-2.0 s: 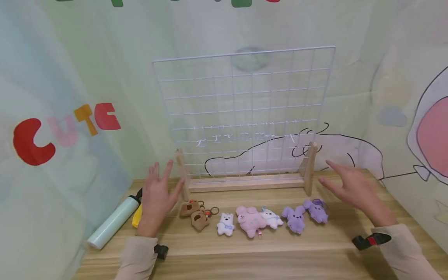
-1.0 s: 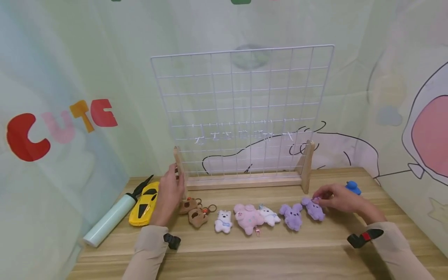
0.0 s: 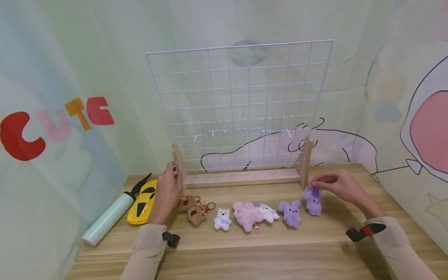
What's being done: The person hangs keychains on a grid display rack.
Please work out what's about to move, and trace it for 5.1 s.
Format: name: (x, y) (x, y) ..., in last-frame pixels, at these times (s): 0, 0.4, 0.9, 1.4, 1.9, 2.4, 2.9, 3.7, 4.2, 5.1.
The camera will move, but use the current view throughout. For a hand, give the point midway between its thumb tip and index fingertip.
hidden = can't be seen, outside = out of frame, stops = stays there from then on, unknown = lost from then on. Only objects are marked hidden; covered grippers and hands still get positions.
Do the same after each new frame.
purple plush bunny keychain: (313, 202) (300, 186) (292, 162) (285, 159) (280, 156) (285, 154) stops
right hand: (302, 183) (295, 170) (291, 144) (284, 139) (280, 141) (276, 152) (276, 183) (276, 210) (281, 202) (281, 204)

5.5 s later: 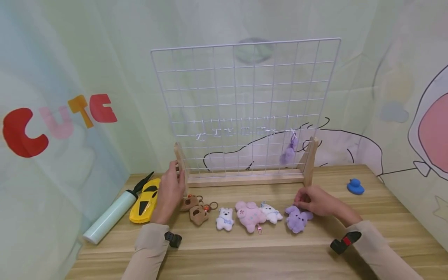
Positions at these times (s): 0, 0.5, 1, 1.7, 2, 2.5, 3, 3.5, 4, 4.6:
purple plush bunny keychain: (297, 220) (297, 218) (295, 207) (284, 179) (276, 168) (274, 154) (271, 154) stops
right hand: (285, 204) (286, 196) (280, 187) (277, 161) (274, 149) (271, 134) (269, 134) (269, 135) (272, 133) (260, 167)

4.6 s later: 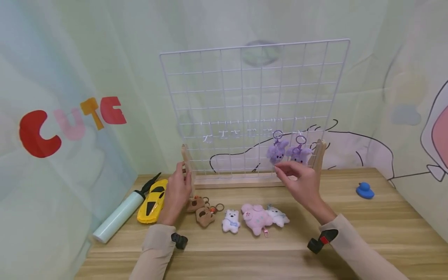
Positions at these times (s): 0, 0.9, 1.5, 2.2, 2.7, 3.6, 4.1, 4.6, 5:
white plush bear keychain: (279, 217) (279, 218) (278, 214) (276, 192) (274, 186) (263, 150) stops
right hand: (266, 169) (264, 207) (269, 200) (272, 184) (267, 170) (263, 136) (264, 136) (269, 138) (265, 157)

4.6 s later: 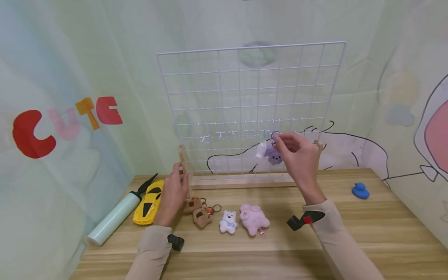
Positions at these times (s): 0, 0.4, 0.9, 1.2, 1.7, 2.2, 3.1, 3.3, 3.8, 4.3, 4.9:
pink plush keychain: (253, 219) (253, 219) (253, 219) (253, 219) (252, 218) (250, 218) (259, 198) (255, 191) (250, 177) (250, 167) (246, 156)
right hand: (267, 139) (262, 158) (260, 206) (258, 222) (253, 228) (256, 223) (255, 185) (252, 179) (250, 163) (245, 153) (246, 136)

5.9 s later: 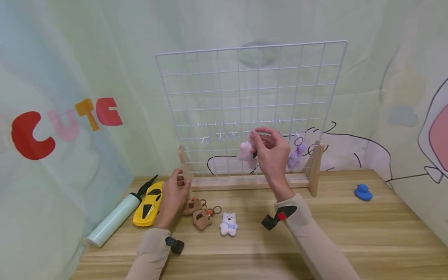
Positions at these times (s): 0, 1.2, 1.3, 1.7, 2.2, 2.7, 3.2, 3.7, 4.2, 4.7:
white plush bear keychain: (228, 225) (228, 225) (228, 225) (228, 225) (229, 225) (232, 226) (233, 226) (234, 215) (237, 198) (236, 181)
right hand: (244, 132) (237, 174) (234, 184) (220, 210) (216, 220) (220, 221) (220, 219) (221, 210) (226, 187) (227, 167)

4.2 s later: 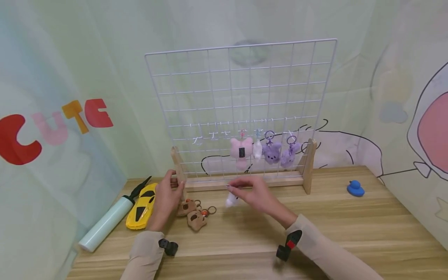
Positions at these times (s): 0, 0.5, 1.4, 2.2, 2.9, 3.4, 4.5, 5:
white plush bear keychain: (232, 198) (230, 181) (223, 157) (221, 154) (226, 151) stops
left hand: (174, 176) (175, 176) (175, 176) (175, 177) (175, 177) (175, 178) (191, 194) (203, 210)
right hand: (220, 188) (220, 167) (221, 143) (221, 141) (235, 156) (294, 168) (299, 172) (299, 171)

